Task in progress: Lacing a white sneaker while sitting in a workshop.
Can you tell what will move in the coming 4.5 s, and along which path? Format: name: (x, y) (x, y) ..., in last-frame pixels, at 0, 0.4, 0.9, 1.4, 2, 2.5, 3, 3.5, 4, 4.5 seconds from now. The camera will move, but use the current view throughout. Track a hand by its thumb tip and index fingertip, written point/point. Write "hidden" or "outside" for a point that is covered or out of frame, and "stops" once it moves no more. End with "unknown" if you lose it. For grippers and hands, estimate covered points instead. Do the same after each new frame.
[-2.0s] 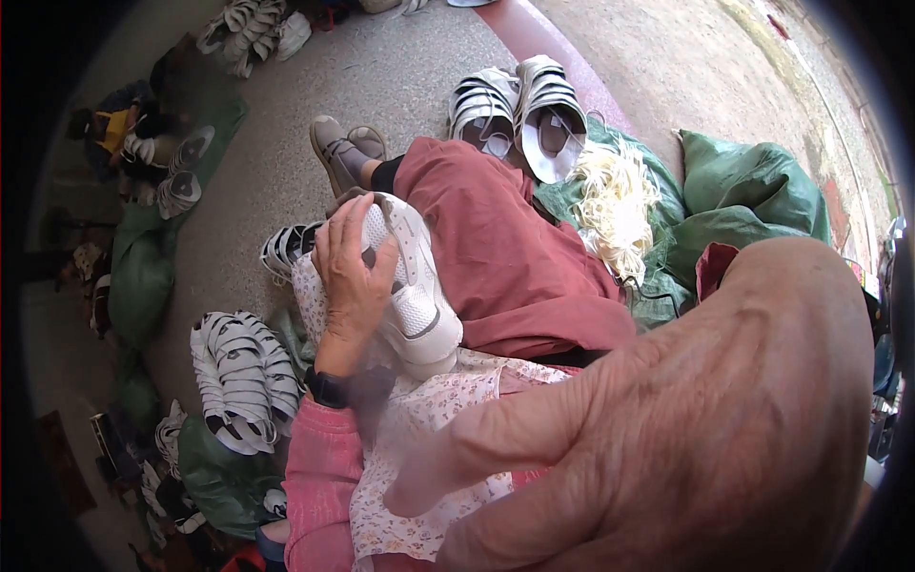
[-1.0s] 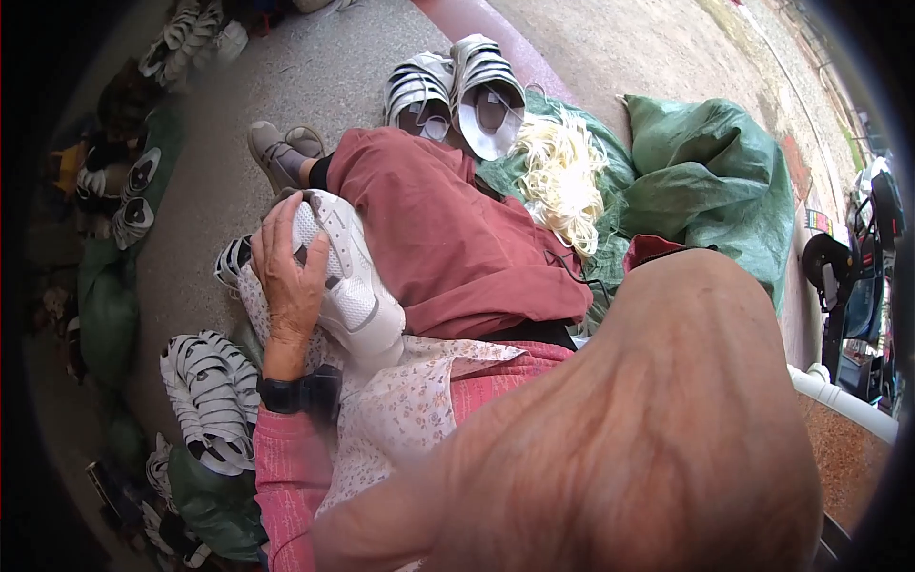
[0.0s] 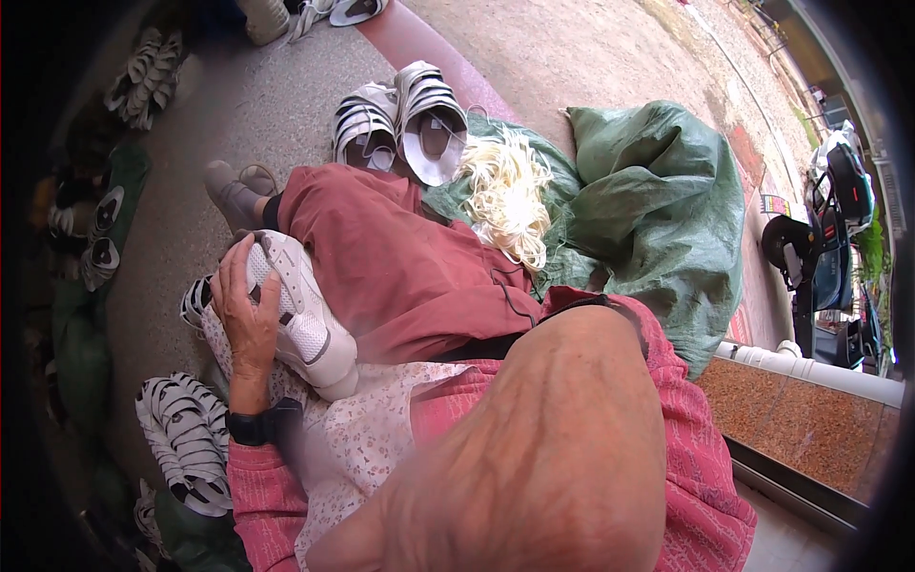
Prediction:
left hand: (271, 277)/(250, 238) (273, 280)/(250, 241) (277, 279)/(252, 238) (281, 279)/(254, 238) outside unknown
right hand: outside (568, 510)/(539, 498) (521, 324)/(505, 321) (519, 332)/(520, 338) (546, 331)/(554, 326) (537, 307)/(542, 301) (529, 294)/(531, 290) (521, 292)/(520, 290) (513, 299)/(507, 298) (527, 315)/(528, 315)

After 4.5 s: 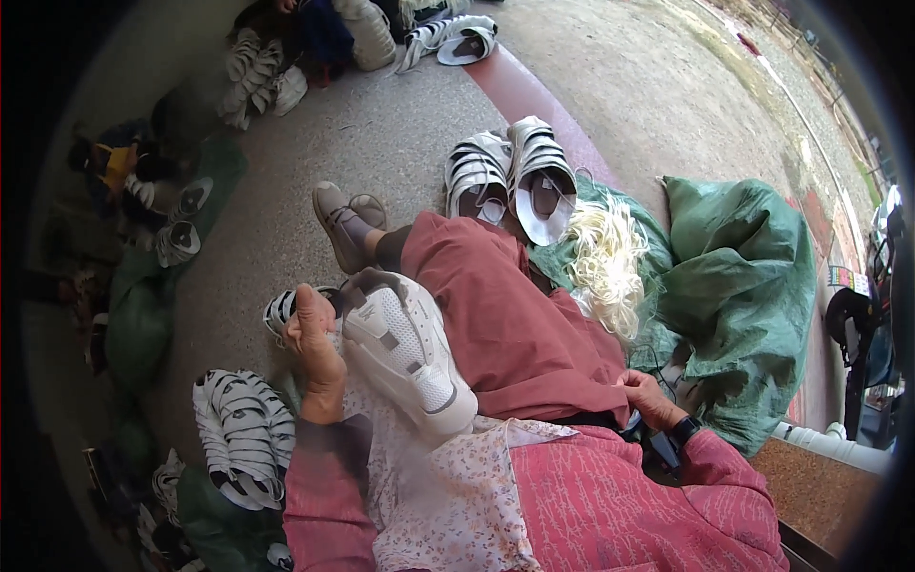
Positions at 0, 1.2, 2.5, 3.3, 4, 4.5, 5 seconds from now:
flat white shoelace: hidden (650, 228) (456, 443) (430, 349) (440, 399) (434, 406) (434, 405)
left hand: (301, 285)/(321, 329) (335, 290)/(345, 300) (429, 472)/(436, 421) (230, 457)/(229, 446) (218, 460)/(221, 448) (399, 373)/(397, 359) (420, 377)/(416, 361)
right hand: (615, 384)/(616, 384) (745, 177)/(730, 174) (457, 404)/(449, 391) (689, 184)/(696, 228) (746, 165)/(738, 161) (449, 342)/(442, 336) (445, 356)/(443, 350)

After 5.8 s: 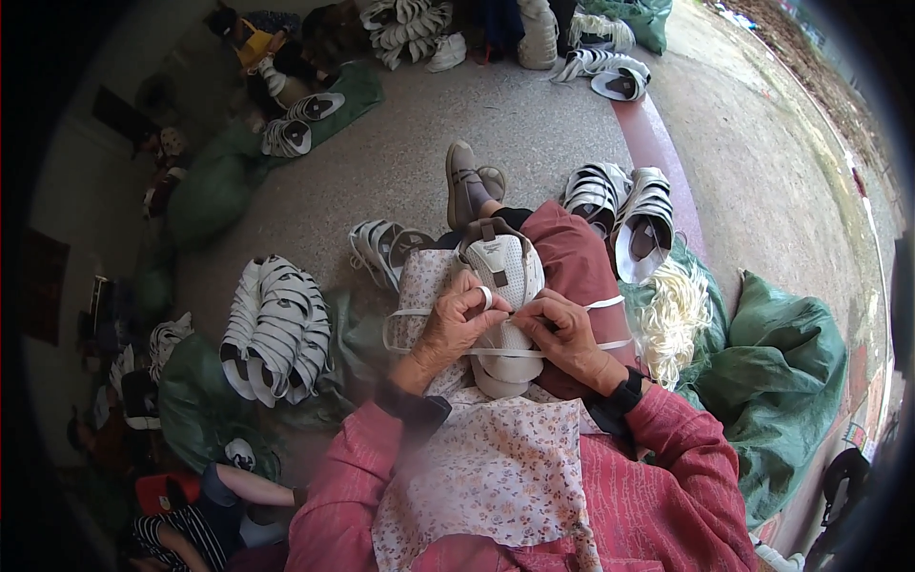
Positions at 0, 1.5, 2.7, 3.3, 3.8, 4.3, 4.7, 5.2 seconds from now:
flat white shoelace: (506, 352) (507, 349) (506, 351) (507, 353) (410, 332) (534, 328) (501, 311) (508, 303)
left hand: (504, 320)/(504, 310) (499, 314)/(500, 304) (497, 321)/(494, 306) (495, 317)/(493, 308) (264, 366)/(257, 376) (471, 318)/(457, 314) (300, 318)/(313, 340) (218, 410)/(222, 397)
right hand: (522, 323)/(524, 319) (529, 316)/(529, 307) (534, 312)/(533, 304) (525, 314)/(508, 288) (534, 313)/(510, 286) (719, 304)/(720, 279) (816, 306)/(814, 289) (762, 299)/(760, 290)

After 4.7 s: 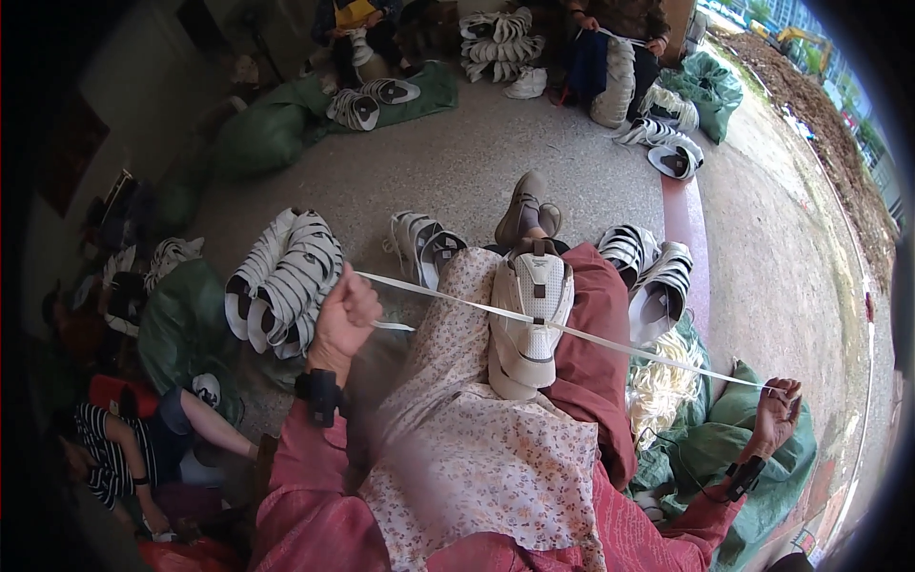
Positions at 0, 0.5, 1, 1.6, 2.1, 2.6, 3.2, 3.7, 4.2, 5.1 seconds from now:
flat white shoelace: (535, 322) (535, 320) (537, 321) (546, 327) (549, 327) (548, 327) (555, 332) (533, 318) (527, 323) (525, 323)
left hand: (343, 269)/(349, 293) (210, 333)/(219, 323) (228, 303)/(244, 293) (543, 318)/(548, 305) (543, 316)/(549, 312) (531, 306)/(539, 300) (551, 318)/(555, 306) (446, 225)/(447, 222) (419, 277)/(422, 261) (507, 327)/(502, 328)
right hand: (798, 399)/(800, 383) (751, 386)/(750, 378) (750, 378)/(749, 369) (562, 338)/(567, 342) (556, 336)/(556, 346) (564, 332)/(557, 309) (563, 324)/(569, 316) (558, 332)/(560, 316) (572, 334)/(560, 296) (551, 334)/(544, 319)

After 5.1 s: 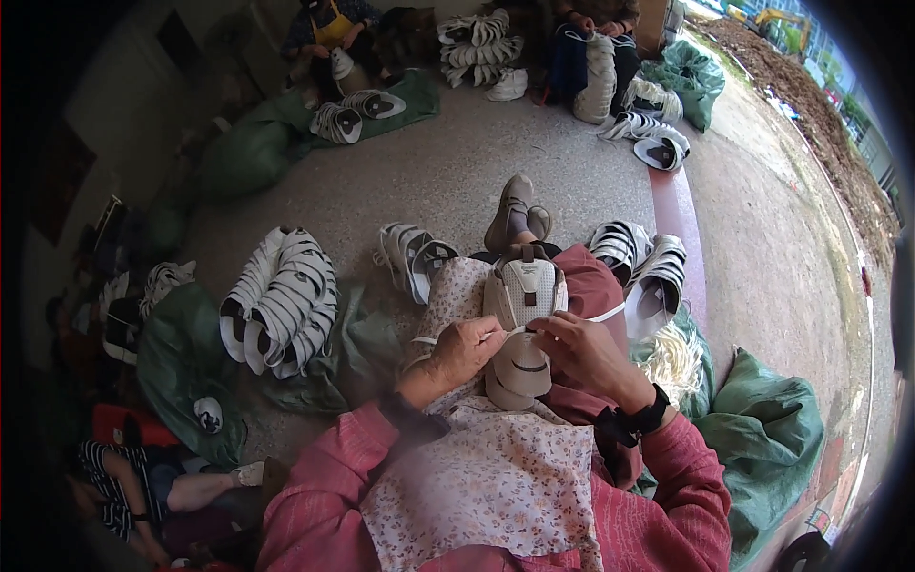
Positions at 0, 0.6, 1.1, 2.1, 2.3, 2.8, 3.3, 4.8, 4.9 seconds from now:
flat white shoelace: (519, 330) (516, 335) (519, 333) (519, 335) (554, 329) (552, 332) (526, 329) (518, 330) (518, 332)
left hand: (501, 335)/(496, 336) (511, 330)/(502, 331) (505, 339)/(510, 317) (504, 339)/(492, 327) (519, 333)/(500, 323) (537, 331)/(529, 320) (435, 245)/(445, 282) (502, 298)/(510, 295) (503, 301)/(510, 297)
right hand: (545, 339)/(538, 325) (527, 337)/(526, 333) (528, 325)/(526, 317) (516, 309)/(515, 311) (669, 150)/(662, 154) (578, 332)/(585, 324) (710, 286)/(694, 299) (521, 296)/(517, 293) (519, 297)/(515, 295)

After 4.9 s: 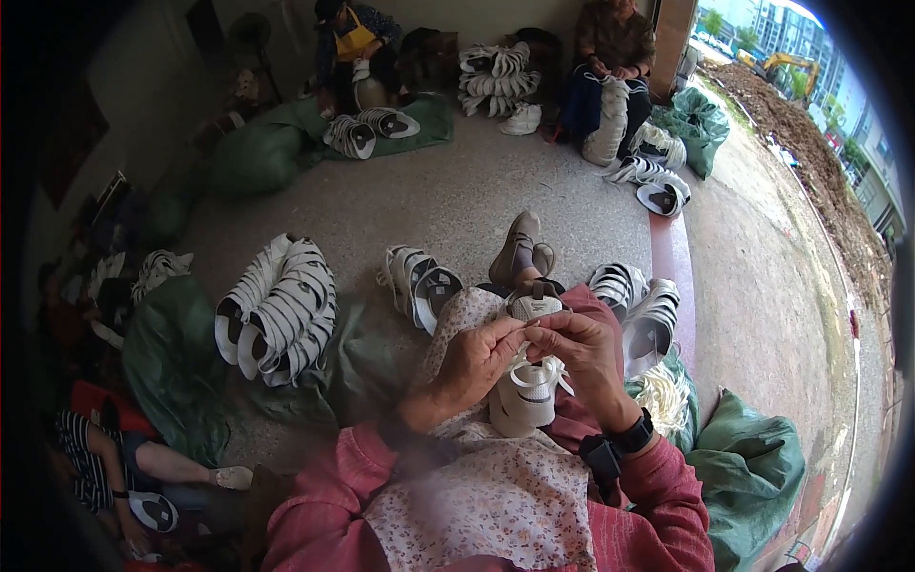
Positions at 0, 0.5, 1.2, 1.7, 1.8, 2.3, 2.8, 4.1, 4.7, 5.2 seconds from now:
flat white shoelace: (532, 363) (547, 334) (603, 334) (645, 333) (643, 327) (569, 357) (542, 351) (561, 349) (584, 358) (584, 358)
left hand: (521, 334)/(526, 330) (549, 436)/(559, 408) (539, 447)/(552, 419) (515, 365)/(519, 359) (517, 365)/(521, 359) (524, 378)/(522, 366) (517, 365)/(524, 359) (518, 347)/(522, 338) (530, 404)/(531, 392) (528, 357)/(531, 337)
right hand: (537, 331)/(532, 329) (608, 240)/(605, 251) unknown

